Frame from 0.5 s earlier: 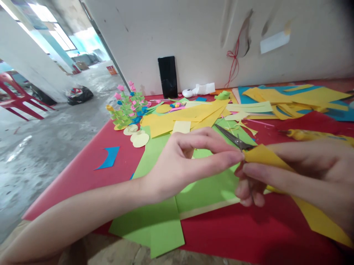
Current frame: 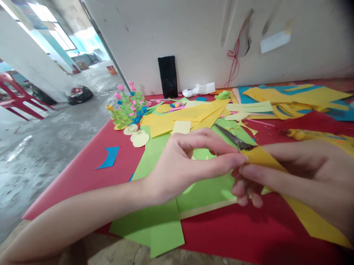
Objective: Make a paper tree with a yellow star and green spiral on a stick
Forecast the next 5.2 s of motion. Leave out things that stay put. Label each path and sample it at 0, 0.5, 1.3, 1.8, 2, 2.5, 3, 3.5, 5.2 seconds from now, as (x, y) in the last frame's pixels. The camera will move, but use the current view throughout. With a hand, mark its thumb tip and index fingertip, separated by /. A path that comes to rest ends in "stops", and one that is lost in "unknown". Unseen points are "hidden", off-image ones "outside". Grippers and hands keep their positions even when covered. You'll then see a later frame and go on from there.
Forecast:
yellow paper strip: (279, 168) (279, 163) (274, 165) (275, 162) (274, 162) (272, 161) (270, 161) (265, 160) (267, 158)
thin metal stick: (243, 169) (246, 167) (242, 167) (243, 163) (242, 165) (245, 171) (249, 174) (248, 173) (246, 171)
left hand: (242, 163)/(246, 166) (238, 151)/(250, 160) (238, 157)/(242, 161) (236, 150)/(244, 156) (235, 152)/(246, 155) (236, 156)/(248, 157) (239, 159)/(251, 158) (239, 159)/(247, 161) (237, 156)/(249, 152)
right hand: (238, 178)/(240, 192) (241, 175)/(242, 189) (233, 166)/(237, 184) (238, 168)/(245, 190) (240, 168)/(243, 188) (247, 171)/(240, 181) (249, 172)/(246, 188) (244, 171)/(245, 187) (243, 172)/(247, 184)

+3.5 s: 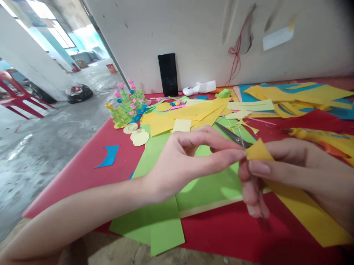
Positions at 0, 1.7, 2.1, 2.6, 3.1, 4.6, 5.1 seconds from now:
yellow paper strip: (269, 158) (270, 157) (265, 160) (265, 159) (263, 154) (264, 162) (259, 164)
thin metal stick: (251, 172) (248, 170) (250, 176) (244, 166) (243, 162) (241, 169) (240, 170)
left hand: (241, 158)/(250, 159) (239, 155)/(252, 150) (248, 168)/(254, 160) (240, 162)/(251, 166) (239, 154)/(249, 153) (236, 158)/(242, 162) (242, 167)/(243, 169)
right hand: (247, 170)/(247, 186) (245, 171)/(249, 183) (247, 179)/(249, 192) (238, 170)/(235, 176) (244, 164)/(236, 167) (237, 168)/(246, 173) unknown

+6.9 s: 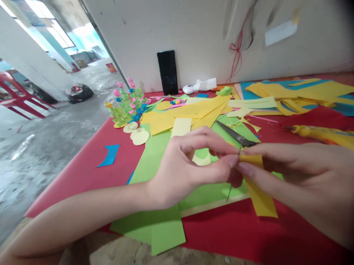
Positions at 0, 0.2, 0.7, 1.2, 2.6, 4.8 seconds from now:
yellow paper strip: (257, 163) (257, 162) (259, 162) (261, 158) (264, 158) (292, 171)
thin metal stick: (235, 173) (235, 172) (238, 166) (241, 163) (250, 158) (248, 168)
left hand: (240, 163)/(245, 163) (240, 160)/(244, 161) (238, 157)/(240, 160) (239, 152)/(245, 160) (242, 156)/(255, 155) (241, 177)/(250, 175)
right hand: (238, 164)/(251, 184) (239, 165)/(254, 183) (239, 167)/(268, 190) unknown

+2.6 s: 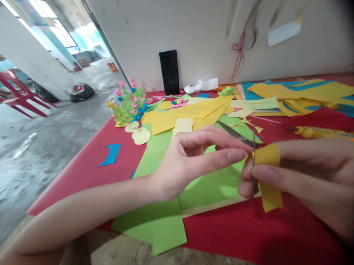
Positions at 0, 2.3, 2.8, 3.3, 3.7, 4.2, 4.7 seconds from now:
yellow paper strip: (269, 159) (296, 172) (297, 173) (274, 157) (269, 157) (266, 156) (270, 150)
thin metal stick: (254, 159) (251, 169) (253, 171) (255, 167) (249, 164) (245, 165) (250, 159)
left hand: (245, 157)/(260, 155) (245, 178)/(253, 176) (248, 178)/(255, 177) (249, 166)/(264, 163) (243, 161)/(252, 162) (243, 158)/(247, 156) (242, 146)/(252, 150)

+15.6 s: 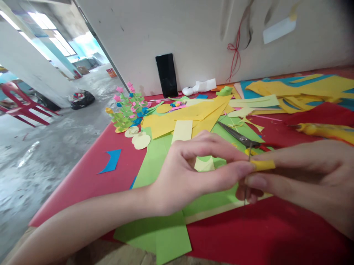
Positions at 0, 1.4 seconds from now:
left hand: (250, 172)/(253, 178) (242, 159)/(250, 162)

